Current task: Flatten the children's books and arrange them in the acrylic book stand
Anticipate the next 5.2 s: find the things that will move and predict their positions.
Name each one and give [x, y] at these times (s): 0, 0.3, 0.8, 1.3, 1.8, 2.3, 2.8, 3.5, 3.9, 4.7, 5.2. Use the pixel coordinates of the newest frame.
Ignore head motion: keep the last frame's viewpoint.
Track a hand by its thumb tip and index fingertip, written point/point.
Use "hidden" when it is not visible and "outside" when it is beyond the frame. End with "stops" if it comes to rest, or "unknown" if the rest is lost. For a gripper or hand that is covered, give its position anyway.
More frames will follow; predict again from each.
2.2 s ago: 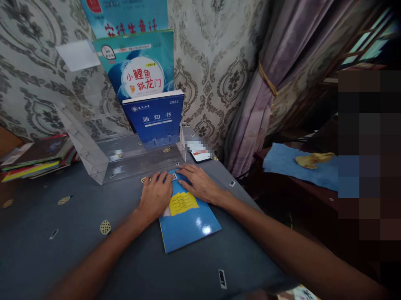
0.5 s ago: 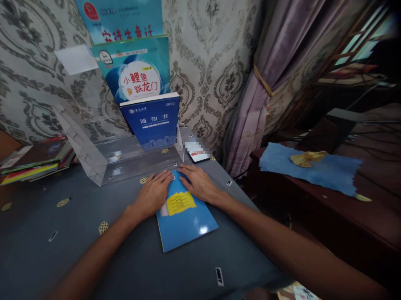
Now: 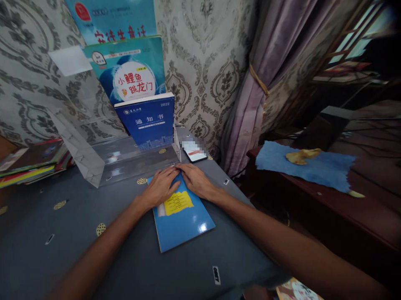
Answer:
left hand: [178, 182]/[180, 173] [178, 182]/[180, 172] [179, 184]/[184, 176] [182, 191]/[187, 182] [186, 197]/[191, 189] [195, 225]/[205, 211] [197, 247]/[214, 229] [155, 186]/[161, 184] [156, 183]/[162, 183] [157, 187]/[163, 184] [169, 208]/[171, 204]
right hand: [183, 174]/[173, 167] [183, 174]/[173, 167] [185, 172]/[173, 166] [185, 171]/[174, 166] [184, 170]/[175, 166] [182, 171]/[175, 166] [182, 172]/[175, 166] [178, 176]/[172, 173] [157, 231]/[146, 222] [163, 205]/[158, 205] [177, 179]/[172, 173]

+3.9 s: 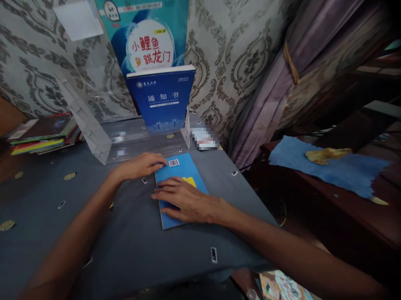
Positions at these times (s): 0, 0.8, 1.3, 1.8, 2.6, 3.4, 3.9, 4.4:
light blue children's book with yellow scroll picture: [182, 188] [182, 188] [182, 188] [182, 188] [182, 188] [183, 191] [170, 190] [162, 186]
left hand: [163, 166]/[169, 167] [164, 169]/[169, 167] [174, 190]/[176, 187] [195, 241]/[187, 237] [217, 240]/[212, 233] [212, 234]/[219, 228] [211, 228]/[203, 227] [188, 210]/[175, 216]
right hand: [162, 210]/[151, 200] [168, 187]/[164, 186] [184, 164]/[179, 158] [184, 164]/[180, 158] [184, 164]/[180, 158] [184, 164]/[179, 158] [185, 162]/[183, 158] [186, 162]/[187, 165]

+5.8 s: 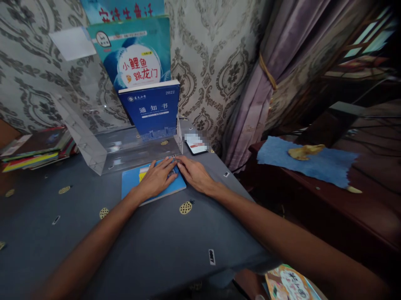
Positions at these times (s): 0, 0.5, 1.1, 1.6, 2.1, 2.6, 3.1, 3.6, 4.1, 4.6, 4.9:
light blue children's book with yellow scroll picture: [154, 182] [153, 182] [153, 182] [153, 182] [154, 183] [148, 197] [158, 194] stops
left hand: [177, 175]/[177, 163] [176, 200]/[184, 188] [157, 201]/[171, 192] [139, 206]/[153, 197] [132, 180]/[135, 171] [129, 188]/[128, 195] [143, 194]/[142, 199] [148, 170]/[149, 164] [162, 169]/[164, 162] stops
right hand: [178, 164]/[174, 159] [178, 164]/[173, 161] [168, 184]/[165, 171] [170, 198]/[165, 173] [171, 194]/[165, 171] [173, 185]/[169, 167] [173, 174]/[168, 171] [170, 179]/[169, 171] [169, 195]/[169, 172] [179, 219]/[169, 177] [181, 221]/[170, 177]

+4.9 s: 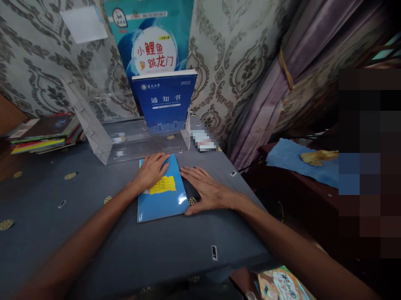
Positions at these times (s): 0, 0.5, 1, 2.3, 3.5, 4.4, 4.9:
right hand: [184, 216]/[176, 171] [180, 184]/[175, 163] [180, 158]/[174, 143] [187, 156]/[181, 149] [182, 159]/[183, 164] stops

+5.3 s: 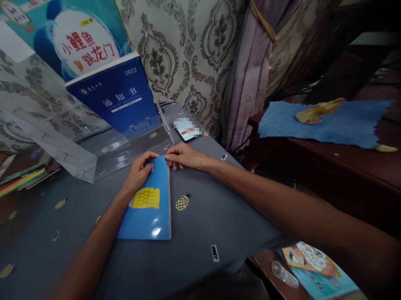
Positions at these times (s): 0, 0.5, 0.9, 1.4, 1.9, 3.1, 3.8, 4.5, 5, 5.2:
left hand: [152, 166]/[160, 159] [153, 165]/[165, 160] [154, 165]/[166, 160] [167, 245]/[171, 205] [161, 225]/[165, 203] [155, 223]/[164, 208] [158, 226]/[166, 208] [137, 206]/[140, 191] [128, 199]/[132, 190] [122, 189]/[126, 183]
right hand: [163, 157]/[168, 164] [169, 154]/[167, 158] [167, 157]/[161, 158] [165, 164]/[163, 164] [160, 168]/[154, 164] [171, 213]/[168, 212] [174, 223]/[168, 226] [171, 219]/[164, 215] [158, 191]/[151, 184] [136, 188]/[122, 179]

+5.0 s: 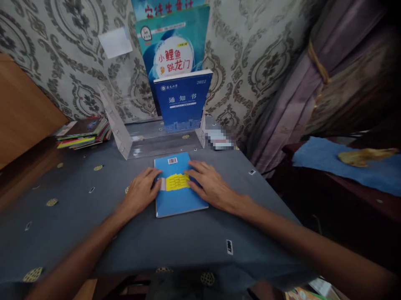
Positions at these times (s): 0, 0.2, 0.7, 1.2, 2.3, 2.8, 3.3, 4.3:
left hand: [160, 179]/[163, 173] [155, 170]/[159, 166] [156, 169]/[159, 167] [164, 168]/[167, 165] [191, 204]/[207, 203] [183, 190]/[191, 188] [174, 201]/[180, 185] [173, 190]/[182, 183]
right hand: [187, 181]/[181, 174] [168, 172]/[158, 162] [167, 167]/[162, 158] [188, 157]/[179, 151] [185, 161]/[178, 154] [183, 167]/[176, 161] [153, 204]/[152, 181] [172, 167]/[175, 157]

